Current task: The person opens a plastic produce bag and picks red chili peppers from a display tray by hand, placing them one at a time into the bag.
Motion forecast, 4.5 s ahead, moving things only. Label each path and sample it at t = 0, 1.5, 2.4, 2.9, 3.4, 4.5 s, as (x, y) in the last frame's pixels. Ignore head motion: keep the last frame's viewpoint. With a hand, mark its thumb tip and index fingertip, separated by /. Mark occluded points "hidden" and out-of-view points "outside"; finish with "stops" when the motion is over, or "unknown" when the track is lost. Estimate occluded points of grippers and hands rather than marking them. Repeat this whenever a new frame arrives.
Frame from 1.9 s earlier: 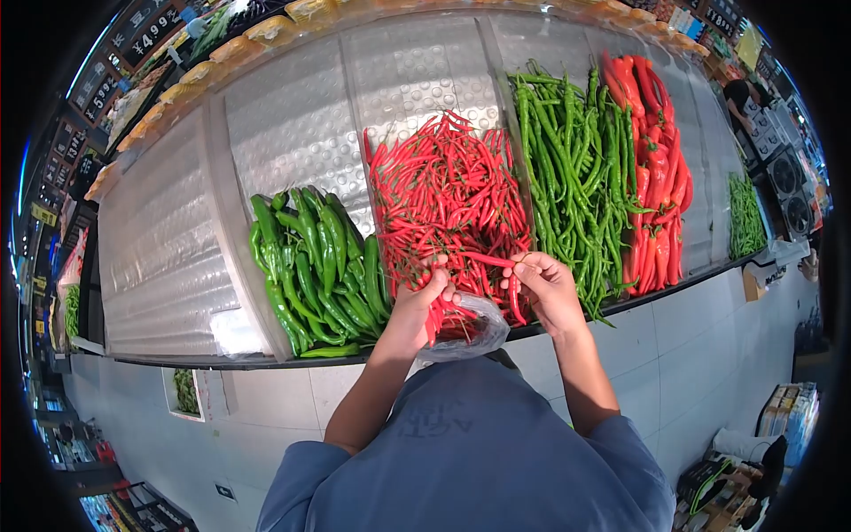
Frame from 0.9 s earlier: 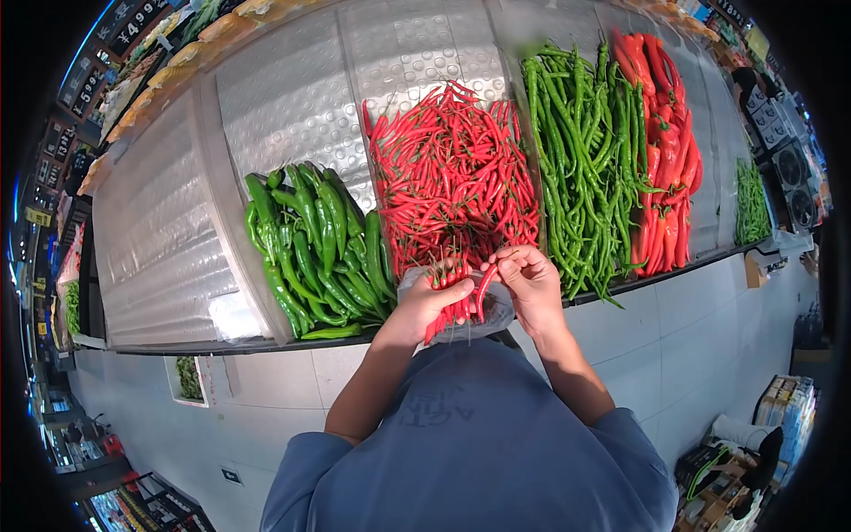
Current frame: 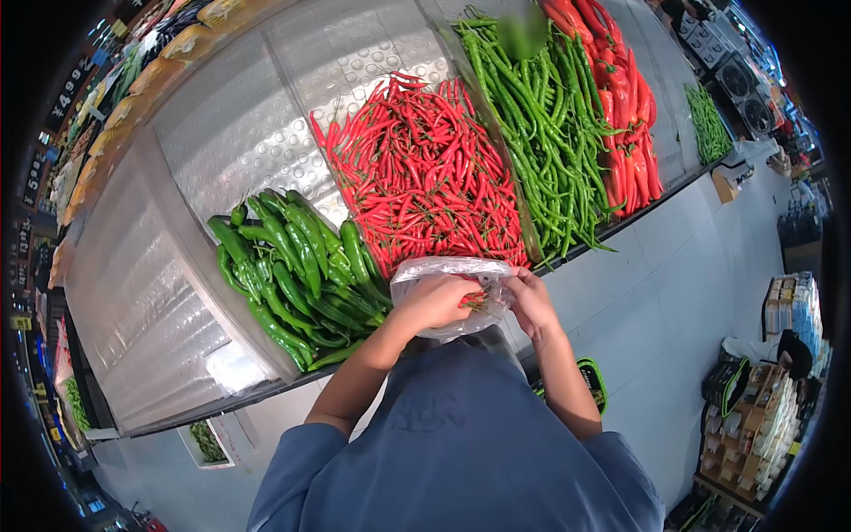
clear plastic produce bag: (455, 294) (473, 270) (447, 274) (455, 261) (459, 273) (459, 273)
handful of red chili peppers: hidden hidden hidden hidden (503, 199) (456, 287)
left hand: (468, 313)/(477, 289) (387, 288)/(398, 285) (453, 303)/(456, 258) (487, 309)/(485, 273) (488, 203)/(497, 190) (440, 258)/(451, 252)
right hand: (503, 275)/(500, 271) (542, 215)/(535, 219) (492, 239)/(487, 231) (491, 202)/(480, 190) (530, 190)/(521, 183) (492, 163)/(491, 140)

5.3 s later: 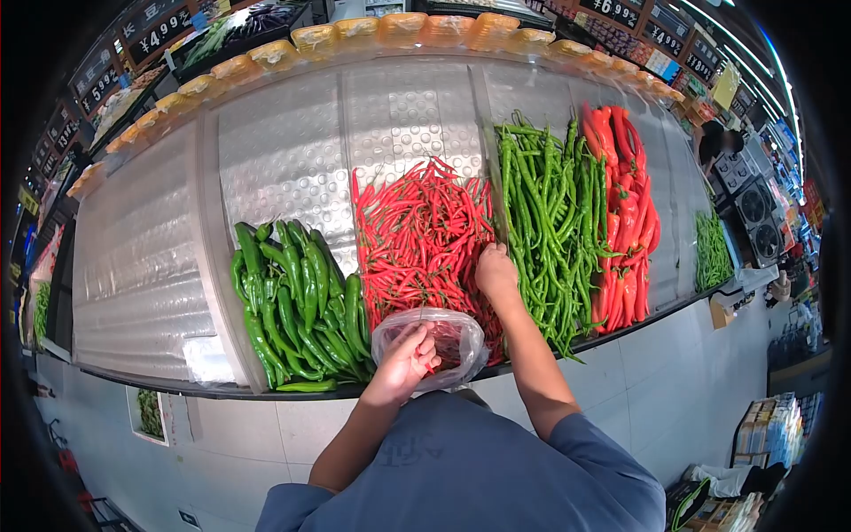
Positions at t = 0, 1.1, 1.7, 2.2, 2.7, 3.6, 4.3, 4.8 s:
handful of red chili peppers: (428, 359) (436, 283) (418, 289) (453, 307) (438, 309) (469, 328) (454, 329) (453, 323)
red chili pepper: hidden (469, 302) (479, 336) (486, 334) (499, 347) (497, 305) (503, 300) (514, 316)
left hand: (421, 329)/(431, 326) (433, 273)/(446, 267) (417, 262)/(426, 263) (466, 295)/(474, 294) (443, 279)/(450, 285) (486, 328)/(476, 316) (454, 305)/(467, 310) (458, 310)/(469, 301)
right hand: (489, 262)/(494, 252) (473, 268)/(463, 276) (477, 299)/(460, 307) (484, 296)/(471, 317) (478, 307)/(467, 323) (489, 288)/(483, 294) (531, 284)/(513, 273) (538, 297)/(514, 288)

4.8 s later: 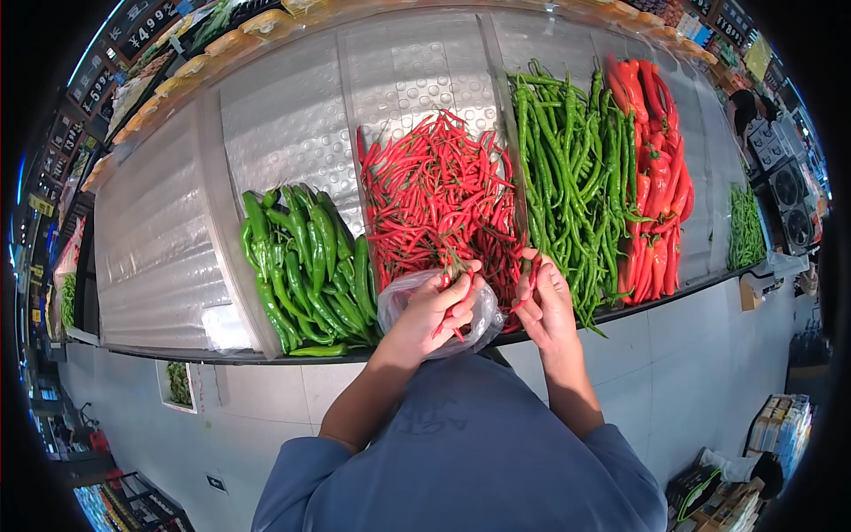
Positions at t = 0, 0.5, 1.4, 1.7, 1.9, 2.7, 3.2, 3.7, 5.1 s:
handful of red chili peppers: (455, 290) (456, 292) (451, 289) (456, 294) (451, 298) (429, 321) (425, 320) (436, 278) (432, 293)
red chili pepper: (524, 283) (500, 281) hidden hidden hidden hidden hidden hidden hidden
left hand: (461, 276)/(474, 265) (477, 284)/(487, 276) (466, 292)/(457, 275) (467, 296)/(466, 279) (468, 296)/(465, 284) (433, 285)/(441, 283) (435, 286)/(439, 285) (460, 265)/(461, 258) (446, 269)/(452, 259)
right hand: (552, 263)/(526, 252) (504, 297)/(494, 291) (468, 298)/(469, 279) (464, 298)/(468, 284) (471, 291)/(479, 282) (498, 255)/(509, 250) (507, 262)/(515, 261) (477, 285)/(471, 285) (519, 268)/(510, 274)

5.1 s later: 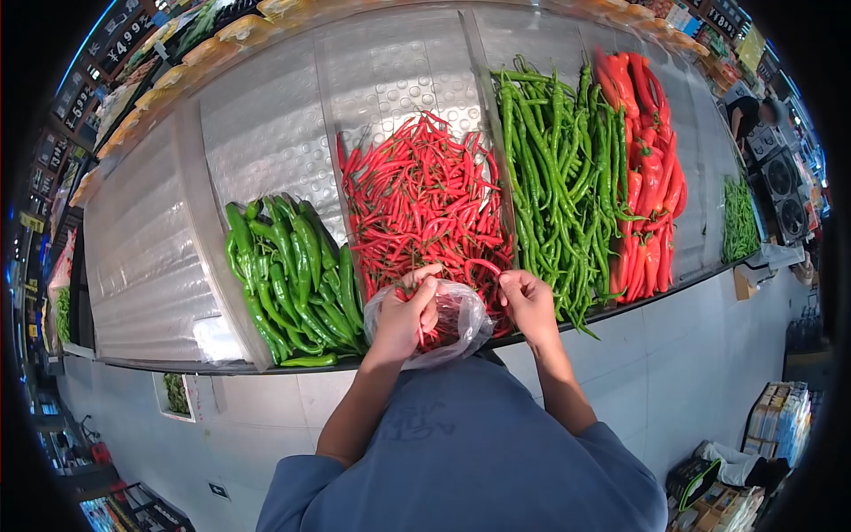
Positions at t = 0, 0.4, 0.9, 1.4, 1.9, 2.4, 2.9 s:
clear plastic produce bag: (433, 323) (433, 323) (428, 322) (423, 318) (419, 318) (369, 362) (383, 486)
handful of red chili peppers: (416, 306) (427, 293) (405, 286) (447, 323) hidden hidden hidden
curved red chili pepper: (485, 266) (462, 297) hidden hidden hidden hidden hidden
left hand: (430, 281)/(436, 269) (453, 285)/(453, 279) (423, 281)/(423, 279) (441, 328)/(454, 311) (391, 313)/(378, 277) (357, 307)/(364, 304) (396, 329)/(407, 333)
right hand: (506, 275)/(497, 282) (473, 304)/(463, 316) (454, 325)/(461, 309) (483, 313)/(484, 298) (467, 320)/(480, 289) (496, 348)/(499, 319) (447, 460)/(462, 440)

